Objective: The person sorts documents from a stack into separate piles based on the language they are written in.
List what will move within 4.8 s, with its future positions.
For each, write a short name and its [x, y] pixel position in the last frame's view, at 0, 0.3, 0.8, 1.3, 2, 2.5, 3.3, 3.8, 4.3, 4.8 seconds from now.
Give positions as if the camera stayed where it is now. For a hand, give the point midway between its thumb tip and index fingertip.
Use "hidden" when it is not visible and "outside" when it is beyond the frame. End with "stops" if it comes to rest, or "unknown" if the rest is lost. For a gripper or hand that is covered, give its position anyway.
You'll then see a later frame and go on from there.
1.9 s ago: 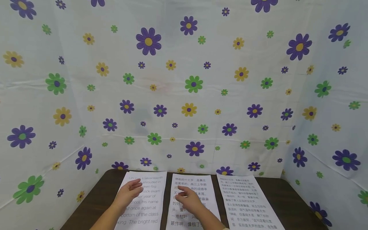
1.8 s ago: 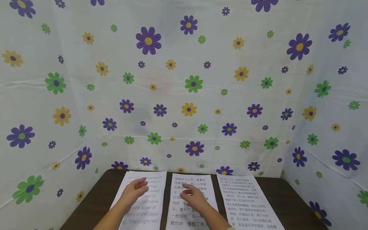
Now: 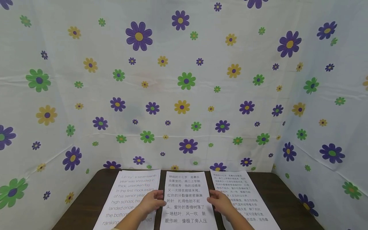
white sheet with Chinese text: [187, 197] [187, 197] [187, 197] [187, 197] [186, 197] [186, 197] [187, 183] [186, 179] [190, 178] [200, 179]
left hand: [163, 200] [164, 203] [164, 204] [163, 206] [161, 203] [163, 204] [164, 191] [162, 188] [164, 189] [175, 189]
right hand: [209, 197] [211, 200] [211, 205] [211, 207] [209, 206] [209, 207] [209, 198] [210, 191] [215, 189] [225, 190]

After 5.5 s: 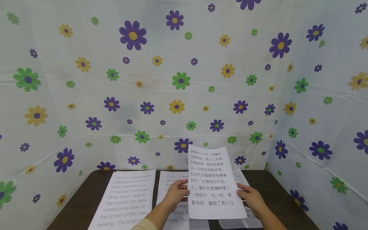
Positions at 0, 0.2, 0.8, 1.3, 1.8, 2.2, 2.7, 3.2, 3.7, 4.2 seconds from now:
white sheet with Chinese text: [213, 179] [218, 180] [228, 185] [232, 190] [234, 193] [234, 198] [233, 197] [233, 197] [232, 196] [231, 195]
left hand: [189, 188] [194, 190] [205, 194] [211, 197] [213, 199] [214, 202] [213, 202] [215, 200] [209, 195] [195, 189]
right hand: [238, 190] [243, 192] [253, 195] [258, 199] [259, 201] [258, 202] [258, 202] [259, 202] [254, 196] [237, 190]

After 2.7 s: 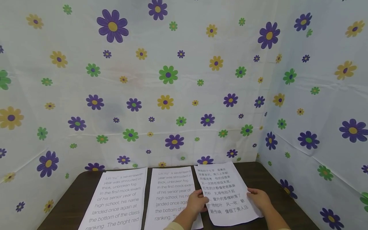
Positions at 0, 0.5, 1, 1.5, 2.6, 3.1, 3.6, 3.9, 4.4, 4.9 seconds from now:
left hand: [206, 197] [207, 195] [201, 190] [187, 186] [148, 187] [148, 190] [149, 192] [149, 192] [148, 192] [147, 198]
right hand: [249, 194] [250, 194] [246, 189] [229, 184] [203, 185] [200, 188] [198, 191] [196, 194] stops

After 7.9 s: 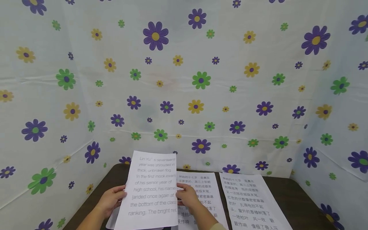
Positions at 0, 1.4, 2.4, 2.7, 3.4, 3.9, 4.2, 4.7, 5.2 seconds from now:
white sheet with English text: [152, 188] [145, 195] stops
left hand: [125, 192] [120, 195] [126, 186] [139, 185] [163, 187] [172, 191] [174, 197] [174, 200] [173, 200]
right hand: [176, 191] [165, 203] [168, 196] [176, 193] [201, 191] [215, 193] [220, 197] [222, 203] [221, 203]

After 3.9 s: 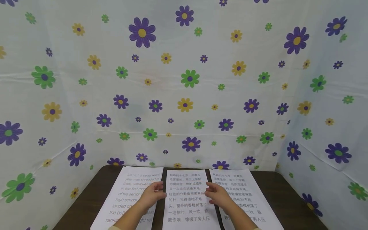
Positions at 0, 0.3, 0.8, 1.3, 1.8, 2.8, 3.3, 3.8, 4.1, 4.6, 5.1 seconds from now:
white sheet with Chinese text: [188, 195] [188, 195] [188, 195] [188, 194] [188, 194] [188, 193] [191, 183] [193, 179] [199, 179] [213, 180] [227, 181]
left hand: [163, 191] [165, 197] [166, 199] [164, 200] [164, 199] [165, 197] [168, 188] [169, 185] [174, 186] [188, 186] [202, 186]
right hand: [206, 190] [211, 194] [212, 199] [212, 199] [212, 200] [211, 199] [211, 197] [214, 192] [222, 192] [238, 192] [253, 193]

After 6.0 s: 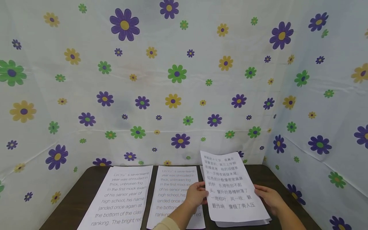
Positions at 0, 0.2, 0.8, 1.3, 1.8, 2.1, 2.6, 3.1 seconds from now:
white sheet with Chinese text: [229, 184] [231, 185] [231, 190] [231, 194] [230, 193] [230, 193] [229, 192] [226, 192]
left hand: [207, 189] [209, 190] [210, 194] [211, 198] [214, 198] [215, 199] [211, 197] [185, 191]
right hand: [255, 190] [256, 191] [255, 192] [255, 194] [256, 194] [255, 194] [250, 189] [234, 186]

